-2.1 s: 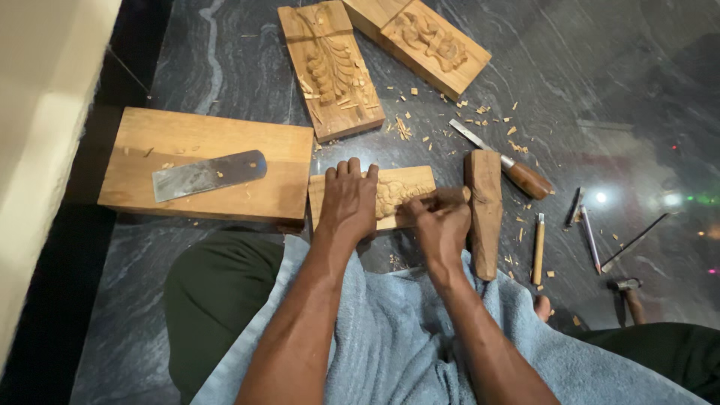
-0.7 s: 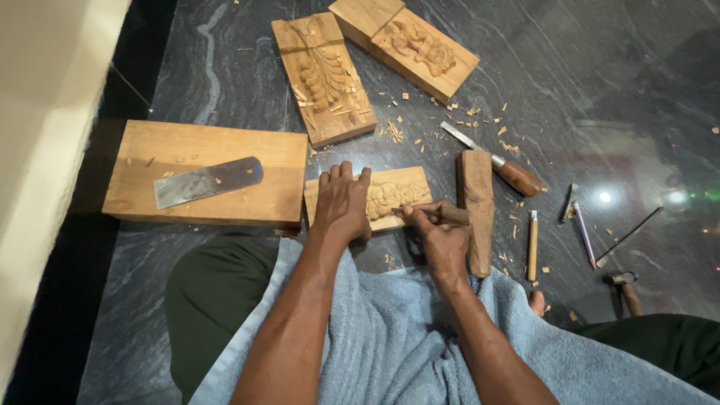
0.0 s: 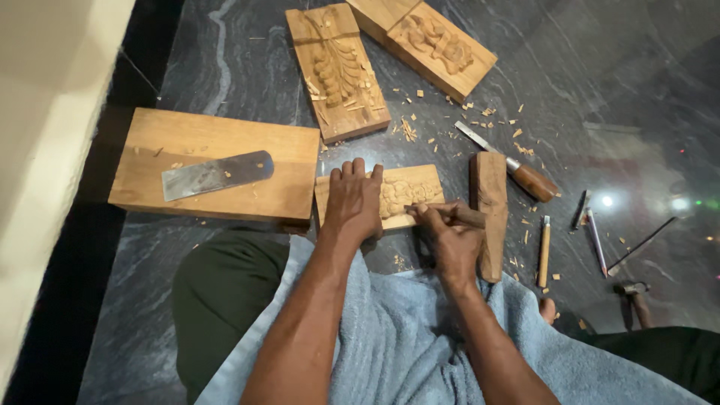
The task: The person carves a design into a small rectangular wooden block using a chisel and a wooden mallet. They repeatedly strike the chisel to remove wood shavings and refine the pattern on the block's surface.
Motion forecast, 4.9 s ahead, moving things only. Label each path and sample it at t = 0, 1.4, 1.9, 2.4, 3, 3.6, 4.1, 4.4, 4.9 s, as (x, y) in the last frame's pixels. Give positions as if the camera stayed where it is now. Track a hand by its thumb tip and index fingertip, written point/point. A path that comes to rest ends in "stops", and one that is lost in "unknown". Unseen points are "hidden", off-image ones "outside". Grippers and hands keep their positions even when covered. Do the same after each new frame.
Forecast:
small chisel with dull brown handle: (448, 211) (448, 213) (445, 216) (444, 214) (441, 226) (437, 228) (412, 227) (391, 239) (322, 209)
left hand: (371, 231)/(375, 168) (372, 229)/(377, 169) (372, 235)/(377, 167) (370, 233)/(375, 167) (370, 231)/(377, 171) (368, 234)/(373, 173) (432, 248)/(423, 215) (412, 249)/(420, 234) (342, 207)/(348, 203)
right hand: (423, 206)/(423, 208) (426, 211)/(425, 213) (420, 213)/(423, 215) (416, 212)/(419, 214) (415, 215)/(417, 218) (414, 216)/(417, 219) (437, 248)/(430, 235) (417, 256)/(410, 245) (398, 237)/(411, 187)

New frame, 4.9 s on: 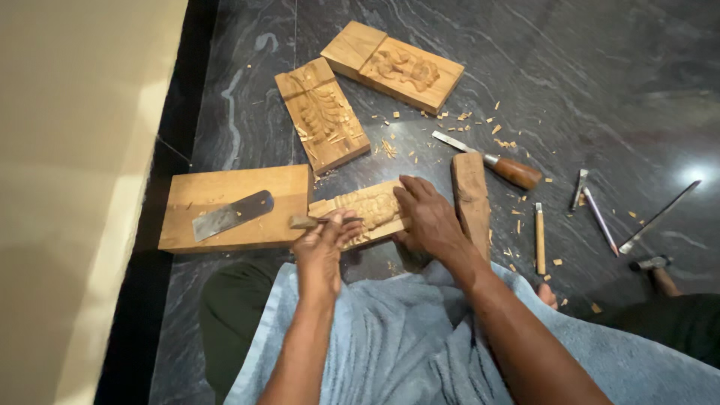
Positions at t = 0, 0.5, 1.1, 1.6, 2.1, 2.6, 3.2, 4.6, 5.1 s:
small chisel with dull brown handle: (322, 220) (335, 211) (348, 214) (352, 227) (337, 220) (343, 216) stops
wooden club mallet: (472, 205) (472, 205) (472, 205) (472, 205) (470, 207) (468, 206) (461, 176) (402, 163) (477, 139)
left hand: (337, 216)/(345, 212) (351, 210)/(357, 212) (367, 216)/(367, 213) (375, 221)/(381, 218) (356, 214)/(365, 222) (361, 214)/(370, 235) (362, 213)/(371, 232) (368, 212)/(373, 227) (366, 214)/(375, 224)
right hand: (396, 234)/(395, 187) (443, 233)/(448, 195) (398, 240)/(400, 212) (387, 245)/(386, 232) (461, 211)/(471, 189) (456, 243)/(488, 195) (458, 221)/(473, 171) (433, 181)/(420, 143) (485, 186)/(511, 125)

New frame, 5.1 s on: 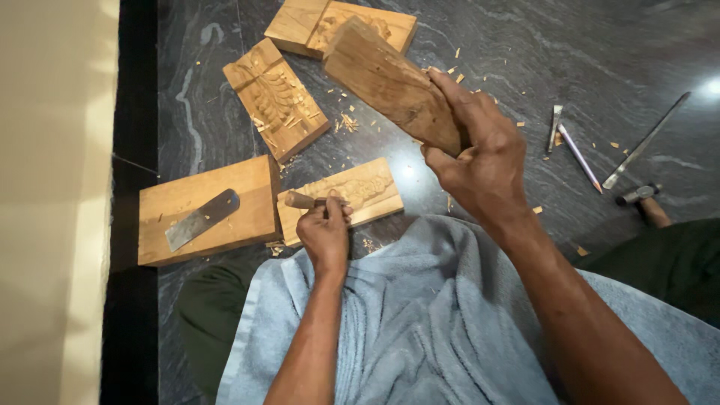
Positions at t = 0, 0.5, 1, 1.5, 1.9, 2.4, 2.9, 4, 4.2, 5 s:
small chisel with dull brown handle: (314, 202) (322, 201) (322, 198) (328, 201) (305, 206) (319, 202) (322, 203) (328, 213) (326, 211) (313, 215)
wooden club mallet: (403, 96) (385, 105) (370, 111) (340, 168) (369, 133) (377, 125) (356, 146) (339, 188) (334, 186) (348, 212)
left hand: (333, 196)/(345, 204) (338, 194)/(340, 207) (338, 194)/(338, 204) (344, 195)/(343, 203) (322, 198)/(332, 202) (337, 196)/(342, 209) (339, 197)/(341, 213) (337, 204)/(340, 208) (338, 203)/(340, 210) (351, 210)/(352, 206)
right hand: (429, 146)/(434, 72) (425, 150)/(419, 80) (413, 153)/(402, 89) (379, 168)/(347, 152) (414, 157)/(397, 110) (424, 154)/(410, 100) (408, 164)/(386, 121) (378, 173)/(342, 169) (378, 174)/(341, 171) (390, 197)/(360, 190)

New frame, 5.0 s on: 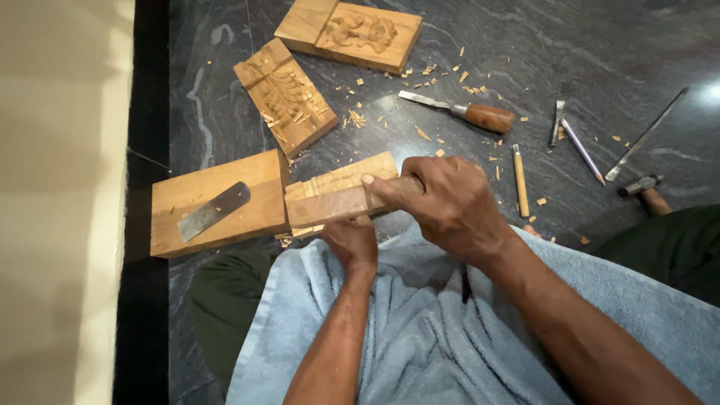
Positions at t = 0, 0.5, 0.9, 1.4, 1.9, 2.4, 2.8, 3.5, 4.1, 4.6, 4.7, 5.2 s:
small chisel with dull brown handle: (318, 211) (310, 213) (319, 195) (311, 195) (314, 193) (315, 191) (318, 191) (323, 187) (307, 189) (317, 190) (317, 191) (329, 188)
wooden club mallet: (358, 201) (409, 127) (402, 129) (411, 118) (416, 110) (401, 105) (361, 81) (311, 129) (333, 127) (388, 95) (381, 95) (337, 133)
left hand: (356, 207)/(356, 203) (325, 195)/(339, 198) (337, 186)/(347, 202) (333, 185)/(345, 201) (336, 186)/(345, 201) (337, 186)/(347, 203) (341, 186)/(348, 204) (347, 185)/(352, 199) (323, 180)/(334, 187) (339, 187)/(349, 207) (341, 186)/(350, 208) (349, 187)/(351, 199)
right hand: (397, 188)/(368, 181) (438, 167)/(438, 105) (434, 168)/(430, 108) (439, 165)/(444, 101) (439, 164)/(450, 98) (431, 157)/(441, 89) (404, 120)/(396, 57) (354, 117)/(317, 111) (382, 137)/(353, 105) (427, 135)/(422, 74) (424, 135)/(418, 73) (385, 142)/(361, 113)

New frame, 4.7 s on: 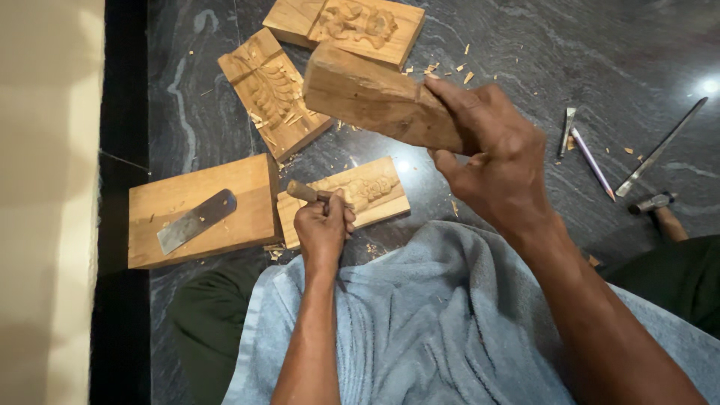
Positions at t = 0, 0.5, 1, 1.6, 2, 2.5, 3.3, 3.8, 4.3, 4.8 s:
small pale carved wooden block: (344, 201) (344, 201) (344, 201) (344, 201) (344, 201) (344, 201) (348, 188) stops
small chisel with dull brown handle: (314, 196) (327, 193) (284, 195) (298, 178) (401, 197) (456, 205) (403, 193) (392, 192) (393, 188) (403, 175)
wooden club mallet: (391, 104) (340, 147) (406, 129) (454, 172) (436, 165) stops
left hand: (339, 191)/(350, 214) (349, 192)/(350, 204) (297, 179)/(312, 182) (318, 176)/(328, 188) (392, 206)/(390, 199) (409, 204)/(413, 191) (402, 211)/(347, 164) (399, 207)/(353, 166) (397, 201)/(356, 167) (396, 201)/(358, 167)
right hand: (436, 146)/(434, 79) (392, 153)/(367, 123) (438, 178)/(438, 120) (463, 201)/(478, 165) (424, 179)/(413, 179) (453, 217)/(444, 192) (418, 219)/(397, 185) (409, 216)/(386, 188) (404, 207)/(391, 187) (415, 198)/(394, 170)

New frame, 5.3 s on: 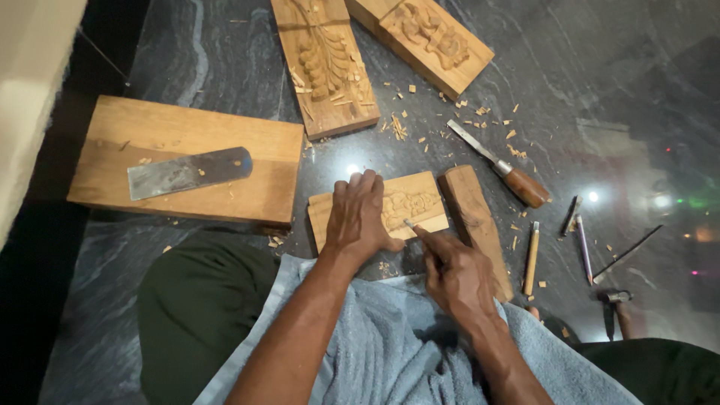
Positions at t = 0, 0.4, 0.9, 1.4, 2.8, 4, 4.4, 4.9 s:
right hand: (430, 254)/(418, 228) (432, 253)/(417, 225) (435, 251)/(421, 236) (443, 252)/(436, 229) (418, 255)/(411, 230) (431, 244)/(418, 223) (431, 244)/(417, 224) (424, 248)/(422, 230)

